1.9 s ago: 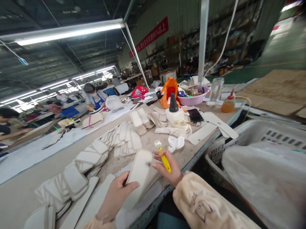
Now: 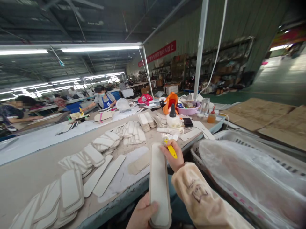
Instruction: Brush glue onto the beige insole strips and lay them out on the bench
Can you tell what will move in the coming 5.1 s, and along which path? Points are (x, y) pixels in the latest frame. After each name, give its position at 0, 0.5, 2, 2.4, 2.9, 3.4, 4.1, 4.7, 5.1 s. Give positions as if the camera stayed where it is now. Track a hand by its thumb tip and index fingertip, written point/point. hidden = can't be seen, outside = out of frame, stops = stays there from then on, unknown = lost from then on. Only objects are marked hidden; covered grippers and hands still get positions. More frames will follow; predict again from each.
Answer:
yellow glue brush: (171, 149) (184, 150) hidden hidden hidden hidden (146, 156) (163, 161) (169, 161)
layered white and beige insole strip: (160, 184) (164, 185) outside (89, 183) (92, 153) stops
left hand: (158, 202)/(164, 196) (173, 208)/(177, 201) outside (76, 173)/(79, 170) (96, 155)/(95, 154) (130, 174)/(132, 171) (136, 172)/(140, 168) (140, 171)/(139, 166) (143, 166)/(141, 158)
right hand: (161, 149)/(168, 147) (172, 148)/(180, 147) unknown

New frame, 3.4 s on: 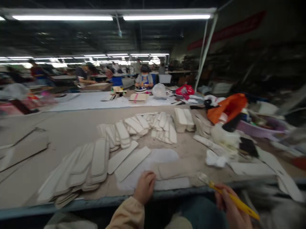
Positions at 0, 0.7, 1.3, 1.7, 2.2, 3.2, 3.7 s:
yellow glue brush: hidden (181, 170) (211, 200) (221, 207) (196, 185) (200, 172) (176, 176)
left hand: (155, 180)/(158, 177) (161, 180)/(167, 177) (166, 181)/(166, 175) (171, 177)/(170, 165) (157, 179)/(159, 175) (157, 180)/(159, 179) (157, 179)/(159, 179)

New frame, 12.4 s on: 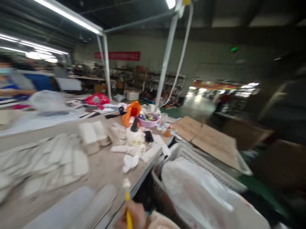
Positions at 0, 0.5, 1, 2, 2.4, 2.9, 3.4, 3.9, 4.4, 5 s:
yellow glue brush: (129, 210) (132, 203) (135, 197) (117, 178) (116, 179) (116, 178) (98, 212) (117, 183) (117, 180) (115, 178)
white insole strip: hidden hidden outside (83, 221) (83, 220) (81, 223) (80, 224) (83, 221) stops

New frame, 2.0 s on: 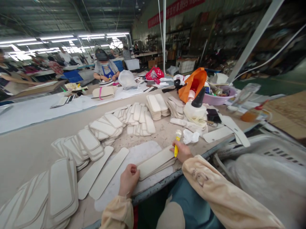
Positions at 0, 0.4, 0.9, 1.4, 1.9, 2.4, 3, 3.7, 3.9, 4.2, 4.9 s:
yellow glue brush: (176, 146) (176, 146) (175, 145) (164, 162) (176, 149) (176, 147) (175, 145) (175, 144) (174, 144) (175, 143) (190, 138)
beige insole strip: (156, 165) (156, 165) (156, 165) (156, 165) (156, 165) (156, 165) (156, 165) (156, 165) (154, 163) (154, 163) (171, 183)
white insole strip: (155, 162) (155, 162) (154, 163) (154, 163) (155, 162) (154, 162) (154, 161) (155, 161) (154, 161) (154, 162) (170, 180)
left hand: (137, 170)/(136, 169) (138, 170)/(137, 169) (138, 170)/(137, 169) (138, 170)/(137, 169) (137, 171)/(137, 167) (137, 171)/(137, 166) (137, 170)/(138, 167) (136, 171)/(137, 167) (135, 172)/(137, 167) (135, 172)/(138, 168) (165, 179)/(164, 183)
right hand: (172, 149)/(173, 146) (172, 149)/(172, 146) (172, 149)/(172, 145) (161, 167)/(160, 164) (173, 152)/(174, 149) (172, 152)/(173, 147) (171, 151)/(172, 146) (171, 150)/(171, 145) (170, 150)/(172, 145) (170, 149)/(172, 144) (173, 151)/(182, 139)

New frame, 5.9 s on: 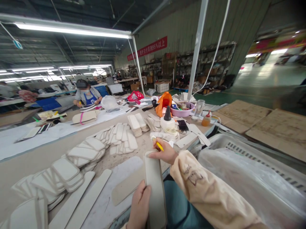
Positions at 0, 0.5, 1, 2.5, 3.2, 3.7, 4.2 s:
yellow glue brush: (159, 145) (161, 142) (160, 146) (158, 163) (158, 174) (150, 178) (134, 178)
beige insole strip: (155, 190) (154, 184) (152, 188) (121, 202) (58, 163) stops
white insole strip: (155, 190) (154, 184) (151, 188) (121, 202) (58, 163) stops
left hand: (152, 184)/(155, 185) (156, 210)/(162, 206) (152, 213)/(158, 210) (112, 222)/(118, 216) (77, 175)/(70, 174) (121, 200)/(120, 195) (121, 199)/(122, 200)
right hand: (149, 156)/(154, 146) (151, 150)/(157, 144) (151, 152)/(157, 147) (153, 167)/(152, 162) (154, 176)/(152, 174) (147, 177)/(145, 177) (128, 178)/(130, 181)

